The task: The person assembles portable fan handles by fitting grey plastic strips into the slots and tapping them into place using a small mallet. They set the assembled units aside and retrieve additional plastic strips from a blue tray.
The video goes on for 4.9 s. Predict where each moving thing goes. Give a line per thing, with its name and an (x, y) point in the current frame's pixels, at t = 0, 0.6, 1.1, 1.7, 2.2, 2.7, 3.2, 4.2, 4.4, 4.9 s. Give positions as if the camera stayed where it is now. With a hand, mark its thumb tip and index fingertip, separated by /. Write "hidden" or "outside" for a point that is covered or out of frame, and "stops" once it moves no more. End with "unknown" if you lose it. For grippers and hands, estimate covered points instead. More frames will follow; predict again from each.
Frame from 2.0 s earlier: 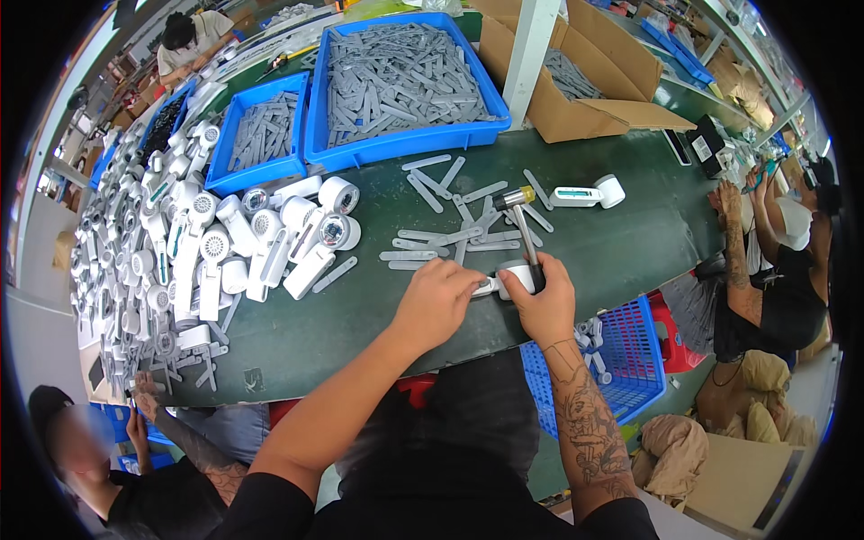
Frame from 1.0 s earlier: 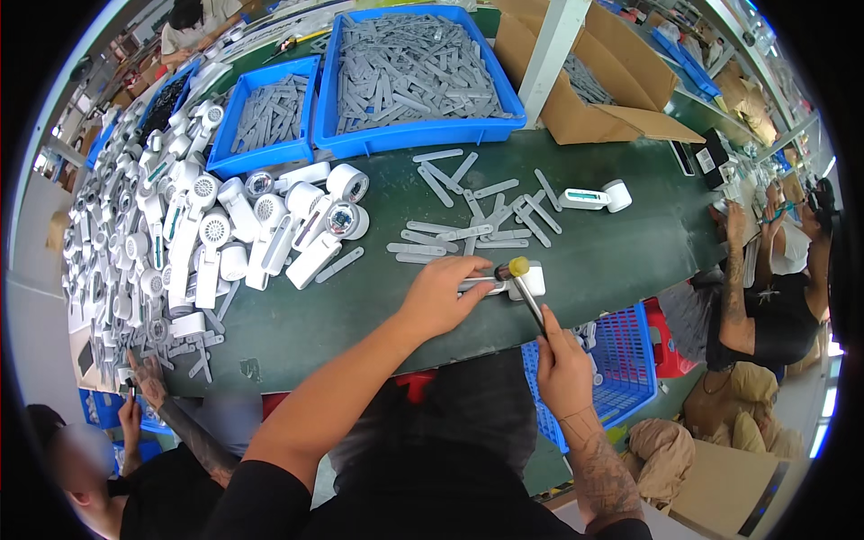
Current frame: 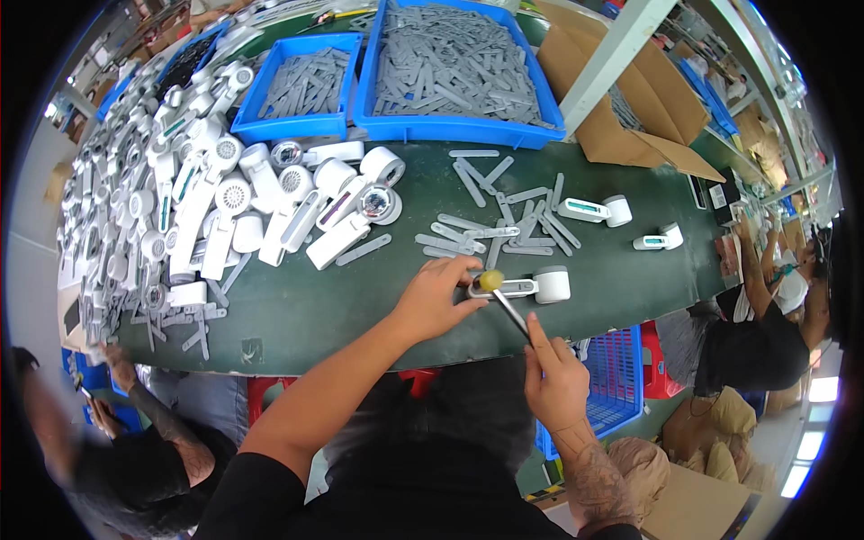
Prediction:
small mallet with yellow tip: (509, 309) (593, 289) (623, 176) (625, 266) (566, 262) (566, 262) (567, 267) (603, 258) stops
white portable fan: (520, 286) (463, 264) (201, 150) (201, 150) (201, 150) (201, 150) hidden hidden hidden hidden
white portable fan: (597, 212) (597, 212) (592, 210) (590, 302) (527, 307) stops
grey plastic strip: hidden hidden (401, 289) (445, 293) (459, 292) hidden hidden hidden hidden hidden
bunch of grey plastic strips: (454, 238) (454, 238) (454, 238) (454, 238) (461, 238) (465, 236) (367, 81) hidden hidden hidden
bunch of grey plastic strips: (531, 220) (531, 220) (531, 220) (531, 220) (531, 220) (531, 220) (531, 220) (561, 205) (560, 195) (529, 203)
left hand: (483, 301)/(478, 264) (418, 276)/(412, 262) (168, 189)/(173, 186) (448, 296)/(453, 286) (460, 294)/(456, 249) (476, 249)/(463, 227) (360, 97)/(348, 118) (567, 246)/(573, 179) (567, 230)/(570, 189) (502, 216)/(511, 198)
right hand: (525, 349)/(525, 312) (589, 309)/(601, 281) (620, 198)/(624, 194) (617, 294)/(622, 279) (549, 299)/(559, 278) (549, 299)/(562, 278) (549, 301)/(562, 282) (620, 271)/(626, 284) stops

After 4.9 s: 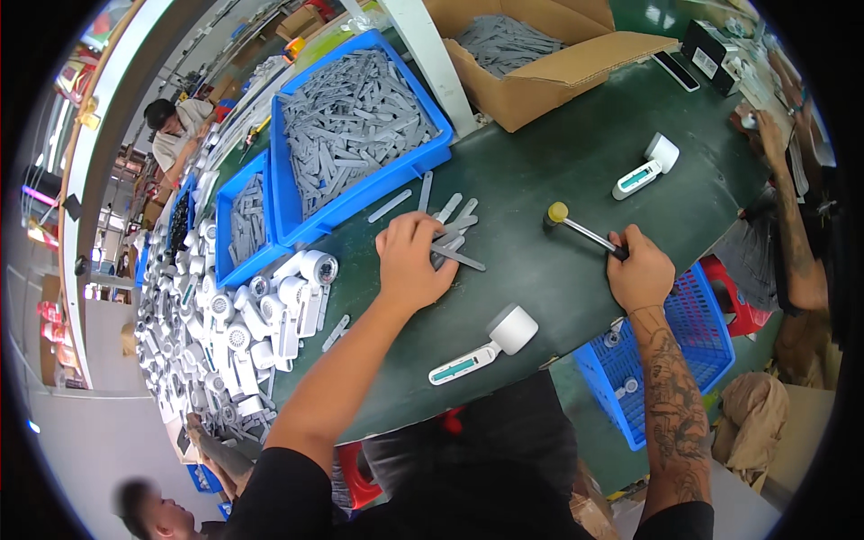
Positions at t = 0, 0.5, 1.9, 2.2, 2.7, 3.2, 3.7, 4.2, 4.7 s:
small mallet with yellow tip: (585, 231) (582, 228) (605, 232) (598, 225) (601, 222) (593, 224) (603, 219) (613, 221) (613, 220)
bunch of grey plastic strips: (448, 234) (438, 225) (212, 187) hidden hidden hidden hidden hidden hidden
small bunch of grey plastic strips: hidden hidden (372, 331) (372, 331) (401, 308) (472, 270) (504, 216) (219, 248) hidden
left hand: (444, 252)/(439, 232) (462, 227)/(423, 195) (247, 172)/(249, 194) (235, 197)/(223, 206) (416, 315)/(397, 304) (489, 280)/(460, 263) (508, 233)/(491, 223) (237, 251)/(239, 262) (327, 298)/(315, 282)
right hand: (612, 235)/(626, 246) (611, 234)/(624, 245) (625, 234)/(637, 244) (622, 233)/(634, 241) (622, 231)/(635, 239) (617, 232)/(632, 242) (623, 229)/(635, 236) (631, 229)/(643, 236) (631, 229)/(642, 235)

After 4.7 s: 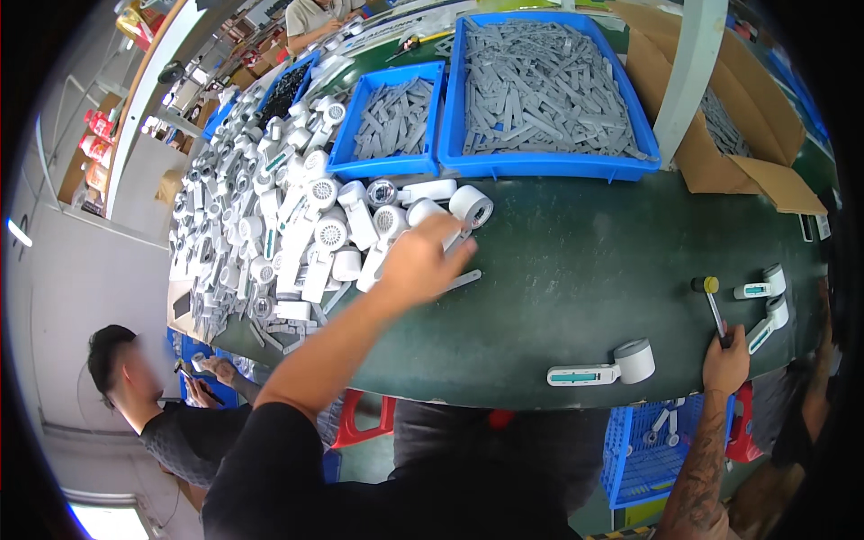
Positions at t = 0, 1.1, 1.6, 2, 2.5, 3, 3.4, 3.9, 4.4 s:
small mallet with yellow tip: (714, 310) (677, 311) (627, 278) (631, 277) (647, 362) (633, 361) (620, 369) (611, 361) (567, 354)
white portable fan: (606, 371) (603, 369) (598, 341) (603, 342) (595, 340) (588, 343) (584, 341) stops
grey plastic strip: (459, 282) hidden hidden hidden hidden (570, 339) stops
left hand: (466, 243)/(460, 219) (480, 247)/(471, 246) (576, 342)/(588, 332) (582, 341)/(596, 327) (583, 346)/(582, 336) (575, 343)/(571, 326) (559, 350)/(552, 331) (561, 347)/(552, 329) (560, 343)/(555, 315)
right hand: (723, 326)/(727, 336) (648, 338)/(662, 318) (606, 313)/(626, 307) (619, 319)/(636, 312) (636, 417)/(653, 379) (623, 413)/(640, 376) (603, 413)/(617, 376) (603, 411)/(616, 375) (581, 400)/(588, 361)

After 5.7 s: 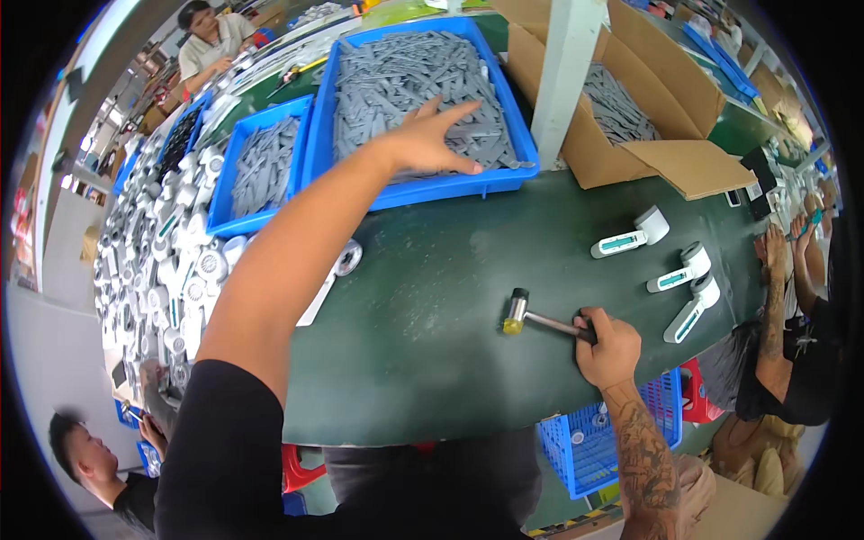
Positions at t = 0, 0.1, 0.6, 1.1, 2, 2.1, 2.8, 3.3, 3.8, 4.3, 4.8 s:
small mallet with yellow tip: (545, 321) (551, 328) (542, 329) (543, 317) (559, 312) (562, 316) (544, 316) (545, 316) (546, 312) (566, 299) (561, 304)
handful of grey plastic strips: hidden hidden (462, 120) (457, 102) (482, 261) (467, 274) stops
handful of grey plastic strips: hidden hidden hidden hidden hidden hidden (394, 148) (386, 125) (386, 138) (477, 291) (459, 303)
left hand: (472, 161)/(466, 109) (478, 166)/(503, 108) (436, 122)/(475, 92) (409, 118)/(434, 91) (468, 281)/(477, 239) (488, 235)/(485, 200) (379, 162)/(404, 120) (360, 128)/(393, 96) (369, 138)/(394, 104) (439, 302)/(477, 285) (473, 170)/(476, 145)
right hand: (586, 324)/(590, 319) (588, 327)/(592, 322) (579, 328)/(588, 327) (580, 321)/(591, 322) (587, 314)/(601, 325) (590, 319)/(603, 328) (581, 321)/(593, 327) (581, 320)/(594, 327) (586, 327)/(589, 320) (596, 306)/(607, 318) (591, 311)/(604, 321)

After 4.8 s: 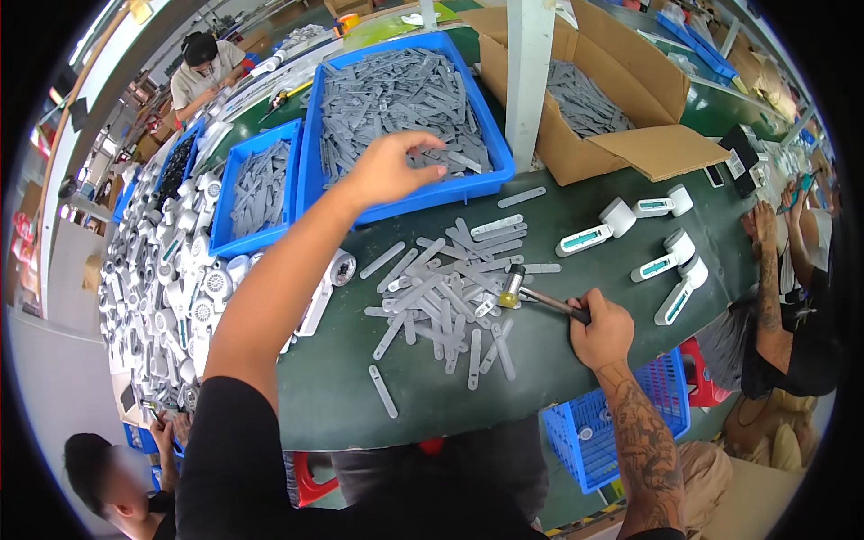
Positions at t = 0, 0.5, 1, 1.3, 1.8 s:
small mallet with yellow tip: (543, 298) (541, 304) (535, 298) (538, 293) (531, 283)
handful of grey plastic strips: hidden (446, 152) (428, 125) (435, 167) (459, 260)
left hand: (443, 181)/(445, 157) (443, 162)/(475, 132) (418, 132)/(438, 102) (411, 185)/(440, 148) (430, 279)/(460, 246)

